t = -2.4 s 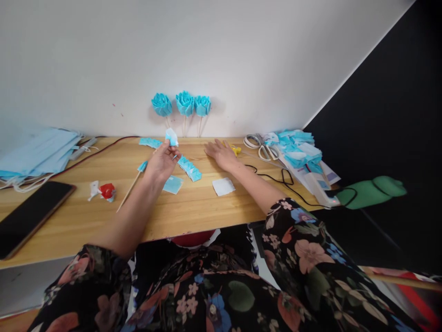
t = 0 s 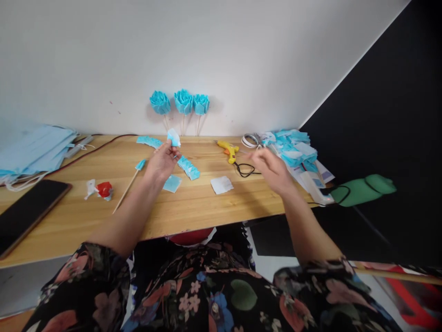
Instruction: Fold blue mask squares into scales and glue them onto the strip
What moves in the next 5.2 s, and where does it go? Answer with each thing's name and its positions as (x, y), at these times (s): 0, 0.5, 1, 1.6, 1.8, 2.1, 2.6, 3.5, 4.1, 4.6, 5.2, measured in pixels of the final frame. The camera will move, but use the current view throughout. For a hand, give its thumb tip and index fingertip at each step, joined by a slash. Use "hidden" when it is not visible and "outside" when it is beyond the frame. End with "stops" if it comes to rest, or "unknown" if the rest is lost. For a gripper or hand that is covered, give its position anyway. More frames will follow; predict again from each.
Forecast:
folded blue and white mask square: (173, 138) (175, 137) (177, 139) (193, 148) (194, 148) (193, 149) (196, 154) (200, 156) (201, 160) (200, 160) (197, 159)
left hand: (171, 136)/(170, 146) (173, 136)/(171, 147) (176, 137)/(174, 147) (191, 147)/(188, 156) (192, 149)/(190, 158) (192, 151)/(190, 158) (194, 152)/(190, 162) (197, 153)/(192, 160) (199, 158)/(195, 164) (196, 157)/(193, 162) (195, 156)/(192, 162)
right hand: (252, 159)/(247, 164) (288, 229)/(283, 241) (266, 285)/(265, 285) (227, 176)/(224, 157) (203, 159)/(203, 139) (192, 156)/(191, 137) (197, 157)/(191, 143) (198, 157)/(194, 139) (196, 157)/(194, 140) (198, 153)/(196, 139) (204, 146)/(199, 137)

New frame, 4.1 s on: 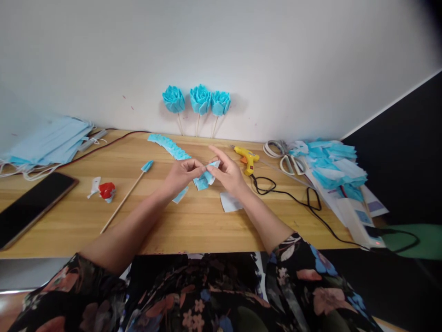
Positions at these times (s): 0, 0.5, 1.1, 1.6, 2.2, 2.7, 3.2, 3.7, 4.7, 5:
folded blue and white mask square: (211, 171) (210, 170) (207, 168) (208, 160) (208, 161) (208, 161) (206, 162) (210, 165) (203, 156) (199, 154)
left hand: (208, 170)/(204, 175) (206, 167)/(201, 173) (205, 166)/(200, 171) (202, 161)/(198, 168) (207, 163)/(201, 169) (206, 161)/(200, 170) (202, 161)/(197, 170) (207, 165)/(202, 173) (199, 158)/(195, 165) (196, 156)/(192, 164)
right hand: (206, 167)/(207, 145) (209, 162)/(209, 145) (216, 155)/(212, 143) (214, 157)/(211, 145) (206, 169)/(207, 146) (206, 169)/(206, 146) (211, 160)/(211, 143) (207, 166)/(207, 146) (208, 166)/(209, 146) (216, 156)/(214, 145)

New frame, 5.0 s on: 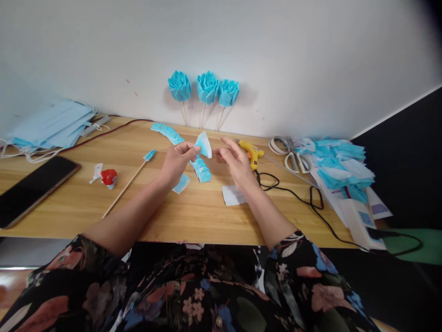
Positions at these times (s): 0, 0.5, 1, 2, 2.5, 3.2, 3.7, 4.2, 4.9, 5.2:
folded blue and white mask square: (204, 145) (205, 146) (213, 156) (205, 148) stops
yellow hot glue gun: (252, 152) (252, 152) (252, 152) (258, 140) (261, 133) (256, 134) (243, 142) (240, 145) stops
left hand: (200, 147)/(196, 155) (202, 149)/(197, 156) (212, 158)/(207, 162) (202, 150)/(196, 158) stops
right hand: (220, 148)/(219, 137) (218, 154)/(217, 136) (213, 160)/(212, 137) unknown

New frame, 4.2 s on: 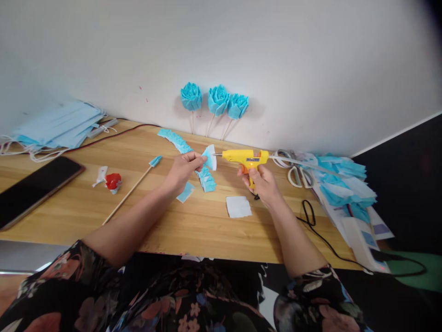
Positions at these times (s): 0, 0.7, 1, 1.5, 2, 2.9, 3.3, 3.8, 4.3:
yellow hot glue gun: (248, 159) (247, 160) (248, 160) (249, 159) (252, 158) (249, 160) (249, 160) (259, 155) (259, 152)
right hand: (249, 167)/(241, 172) (246, 167)/(241, 173) (246, 167)/(241, 173) (247, 166)/(242, 175) (252, 166)/(244, 172) (247, 167)/(243, 176) (246, 169)/(241, 175) (257, 163)/(248, 166) (259, 157)/(257, 166)

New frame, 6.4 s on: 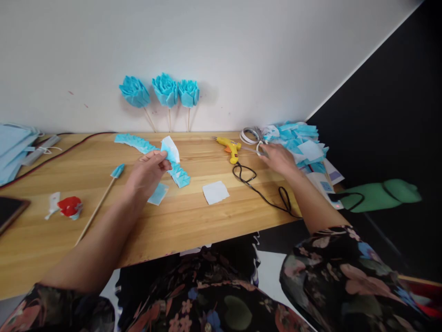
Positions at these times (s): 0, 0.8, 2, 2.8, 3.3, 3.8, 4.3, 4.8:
folded blue and white mask square: (170, 149) (172, 152) (183, 158) (181, 157) (183, 158) (182, 157) (185, 158) (189, 160)
left hand: (168, 153)/(164, 161) (170, 154)/(167, 164) (181, 160)/(177, 170) (178, 158)/(174, 169) (181, 159)/(177, 171) (179, 158)/(176, 170) (183, 160)/(179, 171) (187, 164)/(185, 171)
right hand: (260, 155)/(257, 147) (247, 156)/(240, 151) (192, 167)/(186, 170) (195, 166)/(186, 165) (192, 167)/(189, 167) (197, 166)/(191, 162) (188, 169)/(189, 140) (187, 168)/(189, 144)

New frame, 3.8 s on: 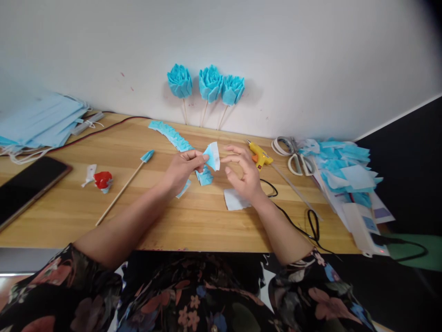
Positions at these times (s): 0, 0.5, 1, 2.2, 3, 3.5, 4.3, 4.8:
left hand: (210, 156)/(203, 167) (213, 159)/(206, 169) (217, 164)/(212, 170) (212, 159)/(204, 168) (214, 159)/(204, 168) (215, 161)/(207, 170) (215, 163)/(208, 171) (218, 165)/(212, 168)
right hand: (226, 167)/(221, 163) (216, 169)/(222, 139) (214, 167)/(221, 143) (220, 167)/(214, 168) (220, 167)/(218, 168) (220, 166)/(221, 165) (219, 165)/(223, 152) (220, 165)/(220, 151)

